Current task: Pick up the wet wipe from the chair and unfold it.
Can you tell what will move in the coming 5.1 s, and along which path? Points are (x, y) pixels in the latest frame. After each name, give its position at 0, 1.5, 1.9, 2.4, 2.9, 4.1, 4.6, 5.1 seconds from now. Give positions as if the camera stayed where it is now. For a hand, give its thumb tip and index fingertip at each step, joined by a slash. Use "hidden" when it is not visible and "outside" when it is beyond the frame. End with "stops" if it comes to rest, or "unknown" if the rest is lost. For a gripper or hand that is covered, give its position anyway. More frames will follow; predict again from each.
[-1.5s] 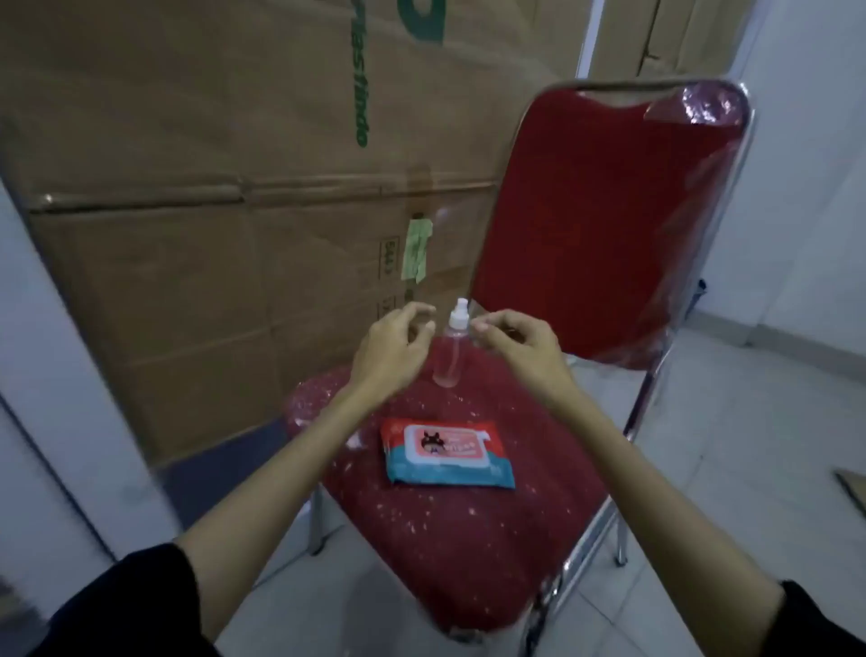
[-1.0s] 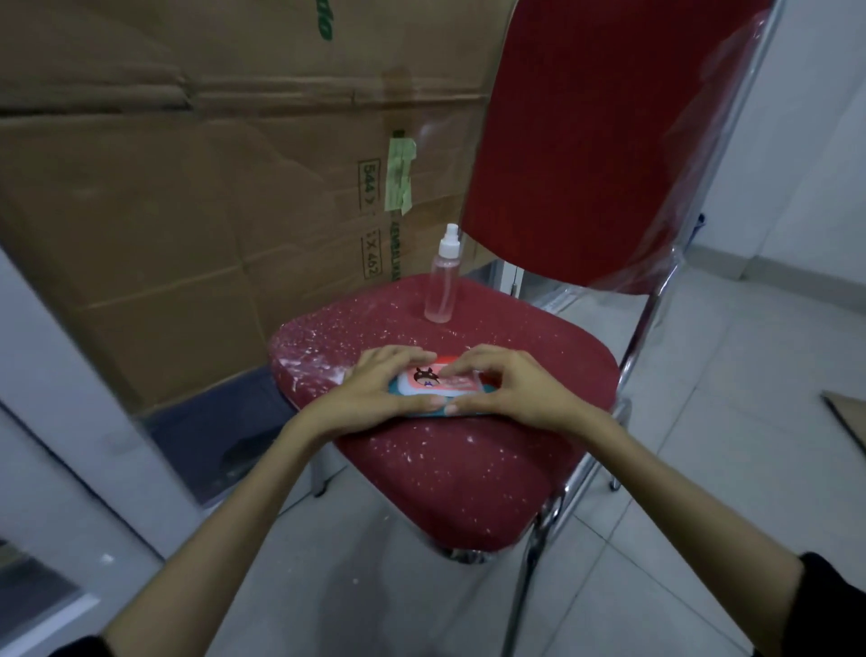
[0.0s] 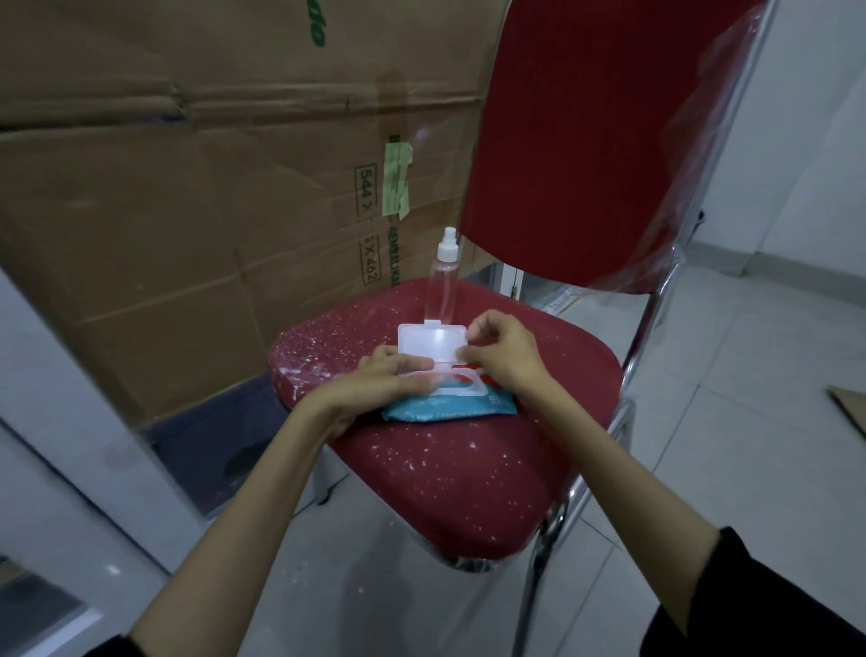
red and teal wet wipe pack: (449, 393) (435, 396) (443, 392) (445, 392) (454, 381) (460, 382) (467, 382) (470, 384)
white wet wipe: hidden hidden (442, 366) (444, 368) (472, 342) (513, 327) (512, 332) (523, 332)
left hand: (442, 390)/(440, 375) (420, 366)/(434, 344) (420, 364)/(432, 345) (421, 365)/(431, 343) (441, 366)/(443, 343) (420, 343)/(434, 347) (459, 364)/(425, 332) (464, 364)/(442, 307)
right hand: (456, 352)/(468, 340) (423, 373)/(428, 376) (445, 349)/(446, 365) (438, 354)/(447, 371) (489, 320)/(467, 333) (529, 325)/(492, 334) (529, 326)/(495, 336) (538, 327)/(507, 336)

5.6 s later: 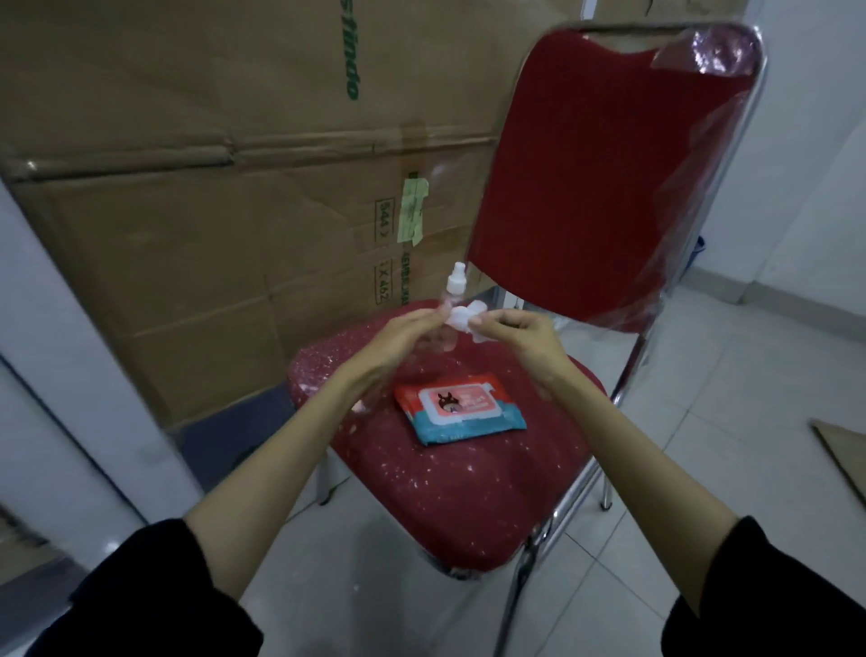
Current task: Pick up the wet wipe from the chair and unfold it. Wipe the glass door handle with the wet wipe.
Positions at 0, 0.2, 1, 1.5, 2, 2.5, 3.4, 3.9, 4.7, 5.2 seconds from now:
white wet wipe: (467, 317) (446, 228) hidden hidden hidden hidden hidden hidden hidden hidden
left hand: (451, 310)/(463, 320) (433, 222)/(435, 226) unknown
right hand: (471, 325)/(469, 330) (452, 227)/(442, 235) unknown

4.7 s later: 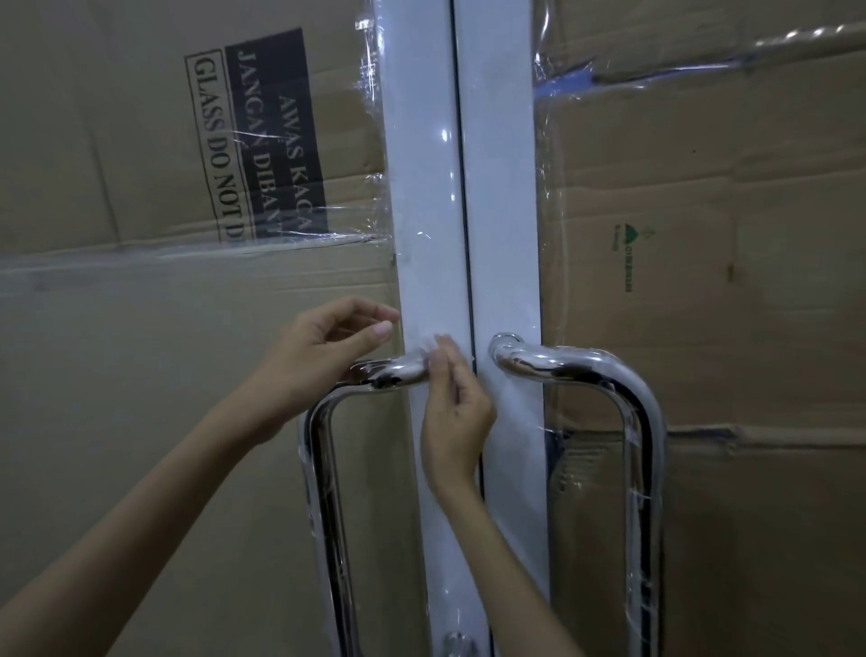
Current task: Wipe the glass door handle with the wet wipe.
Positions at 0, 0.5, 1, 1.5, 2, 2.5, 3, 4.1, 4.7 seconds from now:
white wet wipe: (436, 350) (411, 358) (397, 392) (401, 350) (413, 400) (433, 344) (369, 359) (351, 381) (385, 349)
left hand: (390, 324)/(404, 317) (342, 303)/(360, 289) (354, 331)/(372, 319) (323, 324)/(341, 305) (381, 351)/(394, 347) (355, 342)/(370, 333) (347, 351)/(359, 341) (280, 364)/(297, 345) (311, 344)/(327, 329)
right hand: (430, 356)/(434, 331) (426, 303)/(384, 361) (396, 389)/(420, 328) (478, 362)/(395, 345) (418, 380)/(409, 379) (424, 359)/(423, 333) (375, 380)/(361, 363) (370, 393)/(350, 384) (389, 347)/(379, 354)

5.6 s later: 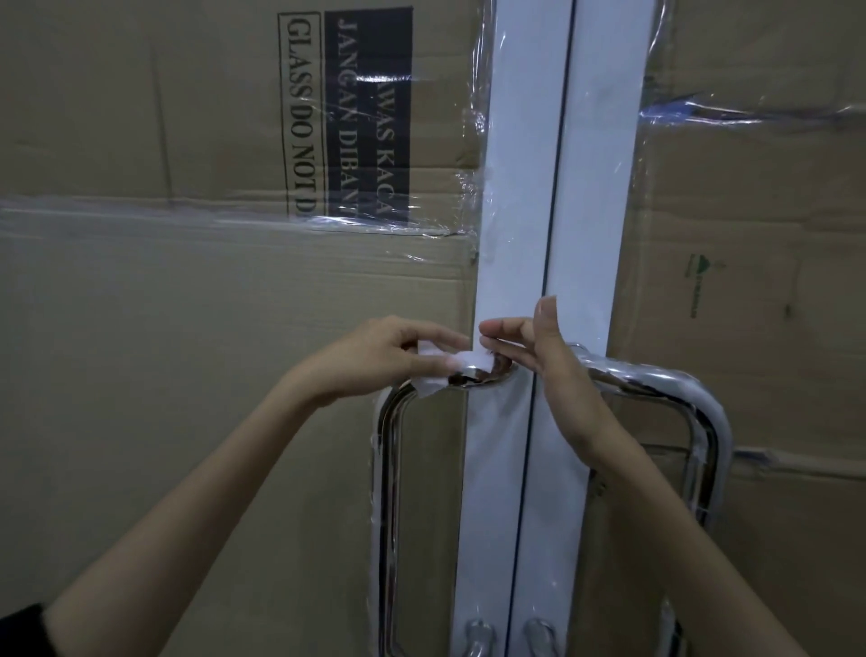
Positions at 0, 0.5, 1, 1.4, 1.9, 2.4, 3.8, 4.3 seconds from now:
white wet wipe: (447, 366) (466, 371) (403, 392) (403, 371) (388, 375) (425, 347) (429, 352) (353, 427)
left hand: (462, 360)/(474, 349) (431, 386)/(453, 355) (403, 360)/(424, 367) (412, 374)/(412, 355) (395, 377)/(404, 367) (401, 334)/(434, 365) (415, 390)/(421, 356) (361, 430)/(359, 414)
right hand: (549, 303)/(475, 325) (536, 326)/(468, 351) (526, 339)/(468, 354) (515, 342)/(467, 350) (507, 342)/(470, 342) (487, 348)/(468, 332) (473, 366)/(479, 330) (475, 387)/(460, 364)

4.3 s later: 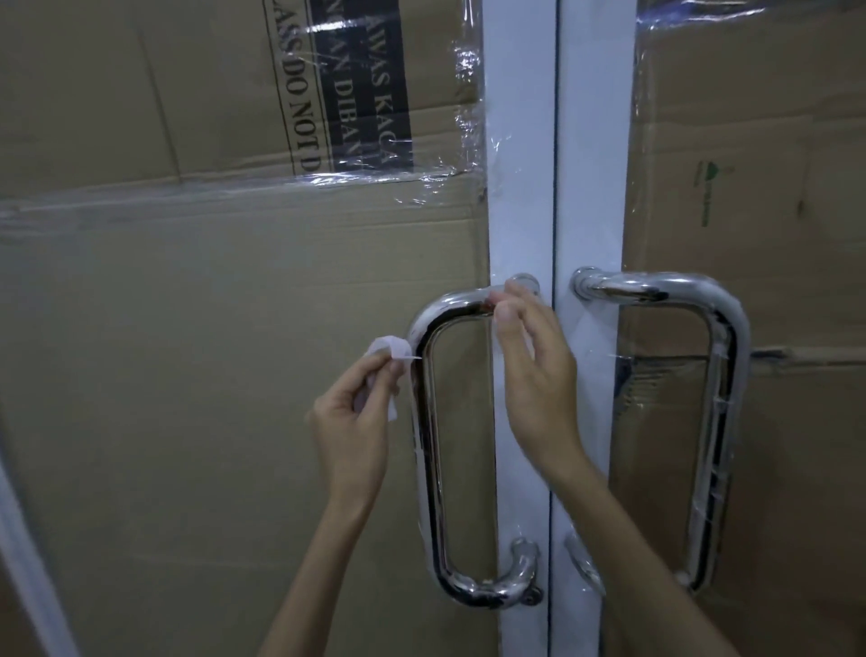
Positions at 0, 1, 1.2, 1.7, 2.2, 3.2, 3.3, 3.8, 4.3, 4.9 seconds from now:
white wet wipe: (388, 363) (423, 369) (437, 430) (434, 410) (433, 396) (393, 388) (397, 373) (427, 310) (439, 301) (390, 372)
left hand: (396, 365)/(392, 351) (370, 349)/(387, 331) (371, 353)/(387, 336) (370, 371)/(383, 350) (375, 372)/(385, 349) (345, 363)/(359, 342) (336, 358)/(351, 336) (343, 365)/(359, 346) (381, 336)/(398, 314) (382, 366)/(386, 355)
right hand: (500, 307)/(483, 290) (440, 339)/(434, 321) (437, 413)/(431, 385) (431, 404)/(433, 370) (432, 371)/(424, 367) (413, 433)/(408, 383) (416, 411)/(415, 370) (422, 345)/(437, 296) (446, 322)/(452, 284) (410, 362)/(372, 327)

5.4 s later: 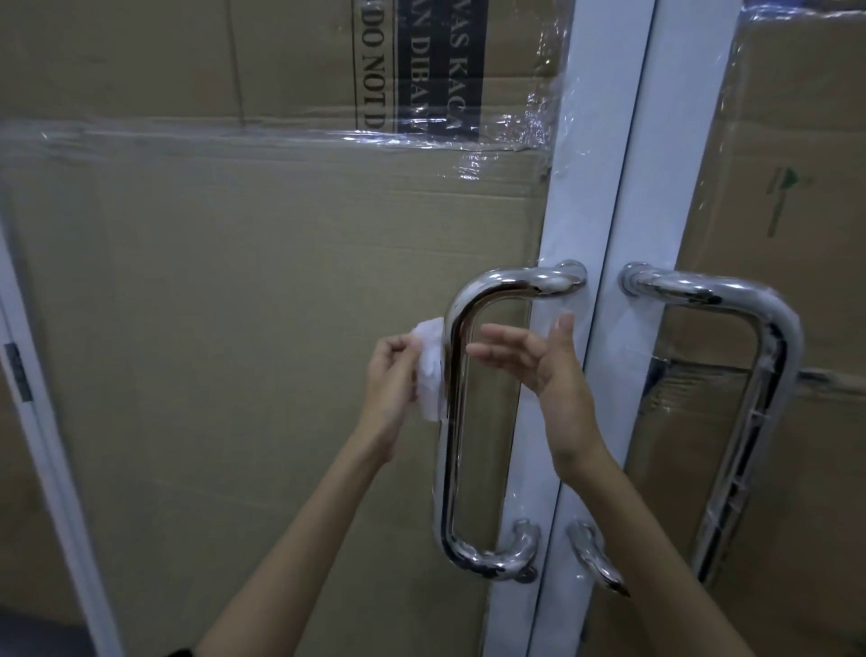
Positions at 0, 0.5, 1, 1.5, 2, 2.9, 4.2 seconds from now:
white wet wipe: (429, 366) (445, 362) (446, 395) (442, 433) (443, 411) (515, 393) (470, 387)
left hand: (419, 340)/(422, 346) (433, 341)/(446, 319) (440, 381)/(473, 402) (425, 404)/(475, 442) (441, 401)/(440, 374) (423, 434)/(437, 409) (402, 417)/(420, 403)
right hand: (569, 318)/(477, 332) (595, 356)/(507, 371) (574, 367)/(490, 389) (608, 389)/(533, 408) (533, 398)/(476, 421) (529, 389)/(508, 393) (473, 383)/(456, 389)

